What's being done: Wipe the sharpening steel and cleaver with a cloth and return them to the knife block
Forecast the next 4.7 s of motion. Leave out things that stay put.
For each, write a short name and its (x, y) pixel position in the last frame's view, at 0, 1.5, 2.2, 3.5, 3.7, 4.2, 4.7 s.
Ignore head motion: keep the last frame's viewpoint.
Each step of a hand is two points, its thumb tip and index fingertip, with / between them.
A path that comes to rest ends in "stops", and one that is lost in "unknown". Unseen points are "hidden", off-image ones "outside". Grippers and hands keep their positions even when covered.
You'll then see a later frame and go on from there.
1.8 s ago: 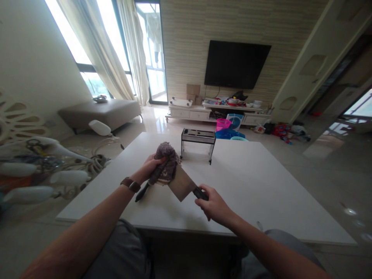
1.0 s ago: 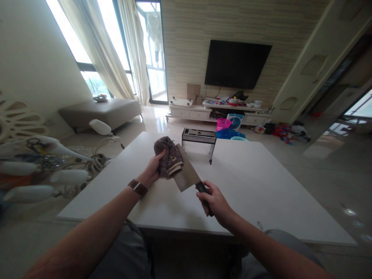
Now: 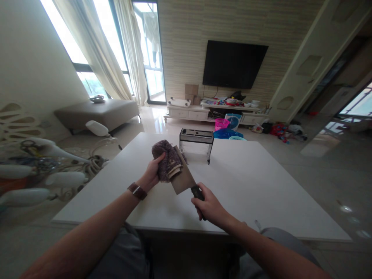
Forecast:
cleaver with black handle: (184, 177) (198, 158) (197, 158) (193, 167) stops
fuzzy gray-brown cloth: (167, 160) (190, 181) (188, 182) (176, 171) (179, 169) stops
left hand: (167, 153)/(171, 154) (194, 175)/(194, 172) (193, 177)/(192, 173) (179, 165)/(182, 163) (179, 163)/(185, 163) (181, 164)/(182, 161) (181, 164)/(182, 161)
right hand: (192, 200)/(194, 193) (202, 184)/(203, 183) (198, 186)/(200, 185) (197, 187)/(202, 188) (195, 190)/(199, 189) (192, 195)/(196, 191) (192, 196)/(196, 191)

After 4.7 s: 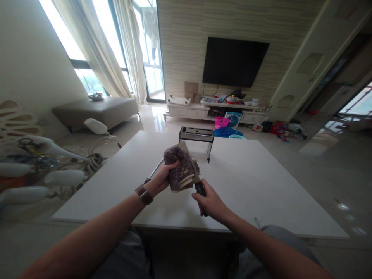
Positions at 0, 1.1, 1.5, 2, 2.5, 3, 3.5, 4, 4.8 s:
cleaver with black handle: (192, 165) (190, 164) (185, 162) (193, 158) (189, 169) (187, 169) (186, 172) (186, 168) (185, 172)
fuzzy gray-brown cloth: (179, 167) (178, 166) (158, 154) (176, 166) (169, 156) (163, 155) (164, 159) (164, 154) hidden
left hand: (181, 163)/(182, 160) (178, 160)/(182, 158) (157, 149)/(162, 145) (171, 158)/(179, 156) (167, 152)/(171, 148) (159, 150)/(165, 146) (167, 155)/(165, 152) (163, 149)/(168, 147) unknown
right hand: (192, 194)/(196, 189) (197, 183)/(194, 193) (201, 179)/(196, 189) (197, 186)/(200, 183) (189, 194)/(195, 197) (192, 196)/(198, 200) (189, 200)/(196, 203) (189, 195)/(194, 199) (188, 201)/(193, 202)

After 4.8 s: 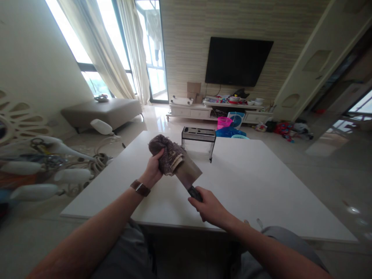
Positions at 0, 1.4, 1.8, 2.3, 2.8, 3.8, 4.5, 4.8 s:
cleaver with black handle: (187, 171) (189, 152) (189, 149) (190, 167) (191, 172) (199, 196) (197, 204) (199, 205)
fuzzy gray-brown cloth: hidden (194, 174) (192, 172) (171, 158) (178, 164) (191, 176) (196, 178) (197, 179)
right hand: (190, 200)/(194, 201) (193, 199)/(192, 198) (192, 199)/(191, 197) (192, 201)/(193, 199) (187, 202)/(190, 201) (200, 178)/(205, 171) (194, 189)/(204, 178) (197, 188)/(202, 181)

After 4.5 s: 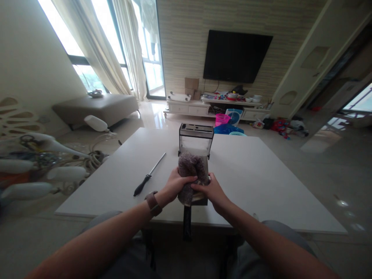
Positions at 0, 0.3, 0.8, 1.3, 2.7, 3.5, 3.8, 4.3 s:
cleaver with black handle: (195, 201) (196, 202) (208, 185) (206, 184) (202, 168) (198, 155) (208, 156) (206, 169)
fuzzy gray-brown cloth: (193, 174) (194, 175) (206, 161) (205, 162) (217, 163) (205, 167) (209, 171) (232, 154)
left hand: (198, 177)/(193, 169) (199, 177)/(194, 168) (196, 173)/(197, 174) (196, 174)/(197, 178) (202, 181)/(209, 197) (202, 198)/(196, 191) (203, 204)/(200, 193) (208, 206)/(200, 197)
right hand: (192, 185)/(201, 175) (194, 185)/(199, 177) (205, 170)/(209, 166) (204, 170)/(208, 166) (213, 165)/(210, 164) (204, 168)/(205, 163) (205, 174)/(205, 165) (231, 152)/(229, 153)

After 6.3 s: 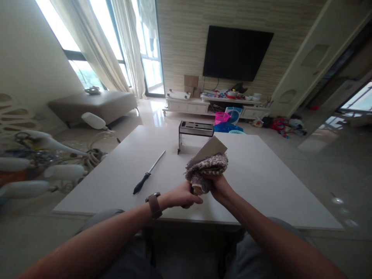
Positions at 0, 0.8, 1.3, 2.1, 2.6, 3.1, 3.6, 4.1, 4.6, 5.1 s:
cleaver with black handle: (205, 153) (191, 161) (192, 155) (192, 161) (193, 164) stops
fuzzy gray-brown cloth: (207, 170) (216, 158) (216, 158) (217, 162) stops
left hand: (203, 202)/(197, 194) (185, 184)/(177, 184) (179, 171)/(173, 169) (171, 167)/(174, 167) (174, 171)/(176, 170) stops
right hand: (201, 174)/(202, 165) (213, 164)/(213, 154) (213, 160)/(214, 154) (214, 165)/(214, 157) stops

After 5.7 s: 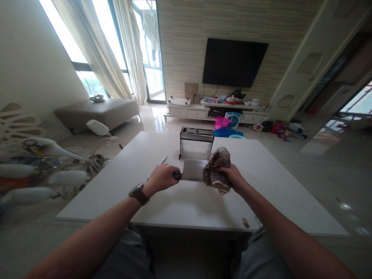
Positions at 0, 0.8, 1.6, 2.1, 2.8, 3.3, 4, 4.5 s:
cleaver with black handle: (195, 170) (195, 170) (196, 153) (192, 146) (210, 155) (201, 175) (194, 176) (199, 176)
fuzzy gray-brown cloth: (217, 169) (218, 170) (245, 152) (219, 159) (219, 164) (226, 161) (219, 164) (223, 163)
left hand: (175, 178)/(178, 178) (176, 178)/(179, 177) (180, 168)/(177, 170) (183, 160)/(184, 170) (199, 175)/(196, 185) (190, 188)/(183, 187) (183, 184)/(178, 186) (185, 184)/(183, 186)
right hand: (215, 169)/(215, 164) (215, 169)/(216, 164) (244, 147)/(238, 146) (219, 161)/(217, 158) (216, 163)/(217, 158) (224, 164)/(224, 156) (217, 168)/(218, 161) (221, 163)/(223, 158)

